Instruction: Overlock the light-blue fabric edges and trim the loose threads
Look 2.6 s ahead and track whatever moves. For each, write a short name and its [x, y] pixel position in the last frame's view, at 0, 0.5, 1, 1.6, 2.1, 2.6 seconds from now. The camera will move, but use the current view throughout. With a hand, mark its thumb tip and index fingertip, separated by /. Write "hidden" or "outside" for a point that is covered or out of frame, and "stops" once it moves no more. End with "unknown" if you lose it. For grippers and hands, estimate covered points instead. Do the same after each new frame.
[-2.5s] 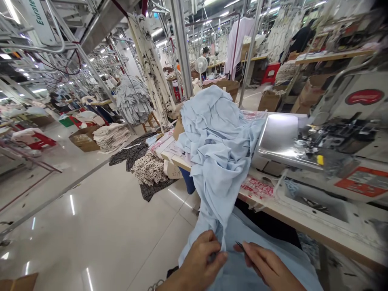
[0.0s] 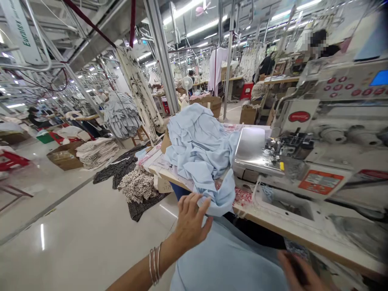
black thread snips: hidden [225, 254] [227, 241] [229, 228] [296, 248] [364, 265]
light-blue fabric piece: [213, 190] [197, 237] [199, 262] [204, 263] [232, 274] [226, 288]
left hand: [206, 211]/[208, 203] [187, 244]/[188, 259] [216, 232]/[219, 253] [217, 238]/[225, 262] [252, 264]/[258, 235] [249, 263]/[239, 266]

